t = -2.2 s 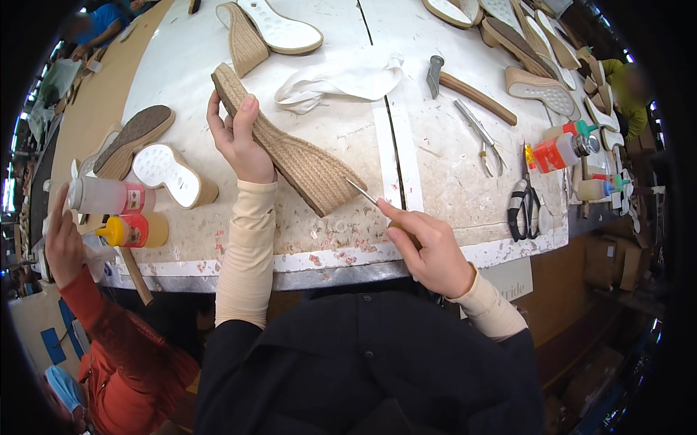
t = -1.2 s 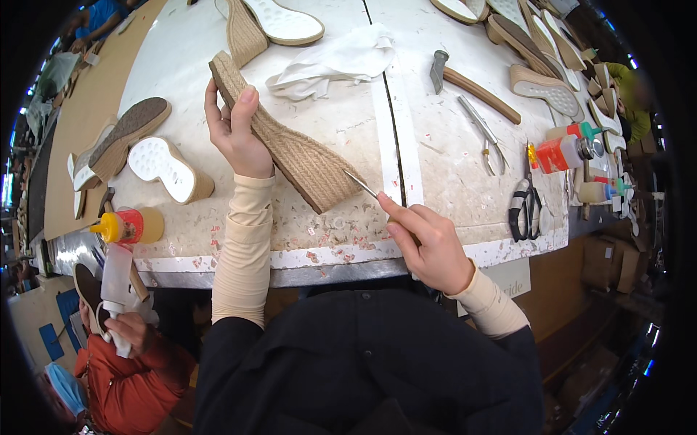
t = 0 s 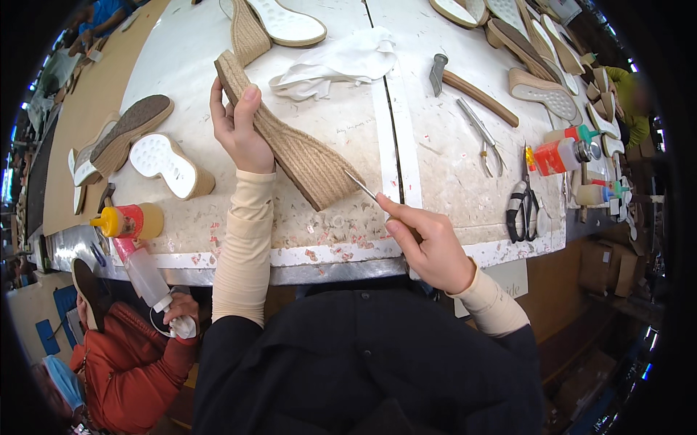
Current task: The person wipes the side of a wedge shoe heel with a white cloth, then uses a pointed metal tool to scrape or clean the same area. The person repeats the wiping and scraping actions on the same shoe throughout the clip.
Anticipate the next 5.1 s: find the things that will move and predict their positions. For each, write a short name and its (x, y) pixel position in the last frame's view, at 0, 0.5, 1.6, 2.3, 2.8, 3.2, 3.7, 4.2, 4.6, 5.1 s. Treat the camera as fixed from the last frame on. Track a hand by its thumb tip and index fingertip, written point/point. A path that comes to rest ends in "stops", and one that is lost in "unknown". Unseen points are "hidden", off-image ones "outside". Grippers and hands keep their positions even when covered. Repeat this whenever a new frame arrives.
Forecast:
jute wedge sole with white top: (290, 147) (291, 147) (293, 147) (292, 144) (271, 168) (287, 172) (295, 144) (299, 162) (312, 164) (330, 138)
awl with wooden handle: (389, 209) (396, 219) (401, 222) (412, 220) (445, 170) (446, 160) (469, 156) (488, 165) stops
left hand: (250, 91)/(228, 80) (240, 91)/(242, 85) (249, 90)/(245, 87) (244, 91)/(231, 84) (186, 128)/(179, 103) (182, 121)/(194, 103) (208, 113)/(190, 114) (208, 161)/(198, 142) (215, 164)/(210, 139) (231, 140)/(232, 116)
right hand: (392, 224)/(380, 198) (396, 233)/(389, 203) (404, 238)/(395, 211) (421, 233)/(407, 213) (439, 183)/(437, 152) (441, 175)/(438, 142) (452, 175)/(463, 130) (386, 182)/(391, 122) (403, 183)/(408, 119) (407, 177)/(431, 113)

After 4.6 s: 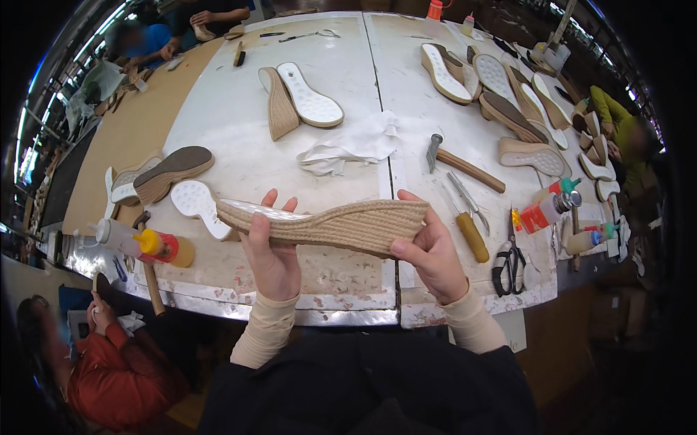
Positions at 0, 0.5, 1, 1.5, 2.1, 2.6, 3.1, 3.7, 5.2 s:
jute wedge sole with white top: (325, 226) (340, 208) (323, 215) (339, 210) (330, 219) (313, 216) (312, 214) (309, 209) (316, 219)
awl with wooden handle: (467, 228) (467, 228) (467, 228) (467, 228) (464, 221) (374, 264) (351, 262) (350, 257) (454, 215)
left hand: (254, 216)/(248, 196) (267, 200)/(267, 181) (260, 153)/(296, 156) (281, 143)/(318, 141) (282, 156)/(295, 162) (256, 163)/(268, 165) (250, 166)/(264, 168) (252, 169)/(252, 169) (259, 166)/(275, 170)
right hand: (392, 244)/(401, 194) (395, 239)/(417, 188) (384, 260)/(404, 208) (388, 260)/(385, 223) (462, 234)/(470, 216) (382, 281)/(374, 249) (359, 285)/(348, 252) (364, 284)/(343, 254) (450, 238)/(459, 208)

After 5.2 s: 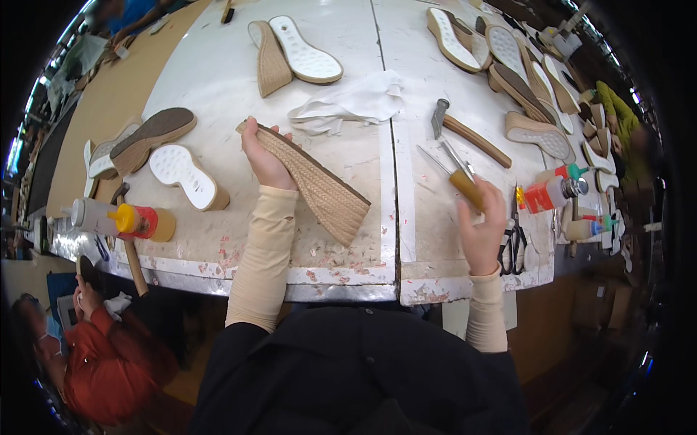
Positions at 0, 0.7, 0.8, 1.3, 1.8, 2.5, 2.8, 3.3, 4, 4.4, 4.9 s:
jute wedge sole with white top: (308, 179) (342, 180) (347, 180) (426, 192) (546, 385) hidden hidden hidden hidden hidden hidden
wedge sole with brown tread: (521, 92) (521, 92) (521, 92) (521, 92) (521, 92) (521, 92) (521, 92) (521, 92) (521, 92) (519, 90) (475, 103)
left hand: (245, 122)/(264, 127) (271, 113)/(302, 118) (277, 112)/(306, 116) (296, 104)/(335, 112) (312, 97)/(336, 107) (287, 140)/(285, 134) (292, 145)/(288, 140) (320, 166)/(316, 160) (325, 155)/(317, 138) (319, 152)/(293, 121) (333, 152)/(309, 119)
right hand: (454, 207)/(466, 176) (368, 240)/(404, 189) (374, 242)/(410, 193) (449, 249)/(464, 216) (513, 402)/(517, 395) (501, 280)/(506, 272) (464, 256)/(466, 252) (467, 249)/(469, 245) (499, 102)/(540, 101) (517, 108)/(537, 103) (488, 88)/(503, 87)

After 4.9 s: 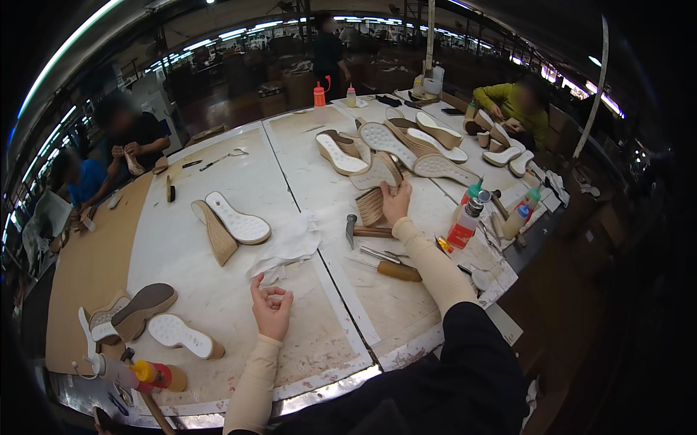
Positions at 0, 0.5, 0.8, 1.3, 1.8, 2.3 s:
wedge sole with brown tread: (376, 202) (195, 238) (167, 285) stops
jute wedge sole: (377, 172) (201, 204) (183, 266) stops
wedge sole with white top: hidden (386, 161) (386, 161) (385, 157) (362, 163) (275, 187)
wedge sole with white top: (341, 154) (341, 154) (341, 154) (341, 154) (310, 164) (217, 186)
wedge sole with brown tread: (344, 142) (344, 142) (344, 142) (344, 142) (314, 150) (239, 178)
wedge sole with grey dimpled top: (387, 142) (387, 142) (387, 142) (387, 142) (365, 146) (322, 166)
beige wedge sole: hidden (363, 149) (363, 149) (363, 149) (330, 154) (270, 158)
left hand: (289, 294)/(262, 275) (285, 297)/(261, 278) (284, 297)/(263, 280) (285, 298)/(268, 284) (296, 293)/(282, 281) (299, 292)/(285, 279)
right hand: (382, 182)/(393, 173) (224, 232)/(208, 206) (283, 195)/(282, 172) (376, 166)/(397, 165) (364, 174)/(373, 161) (295, 207)/(298, 189)

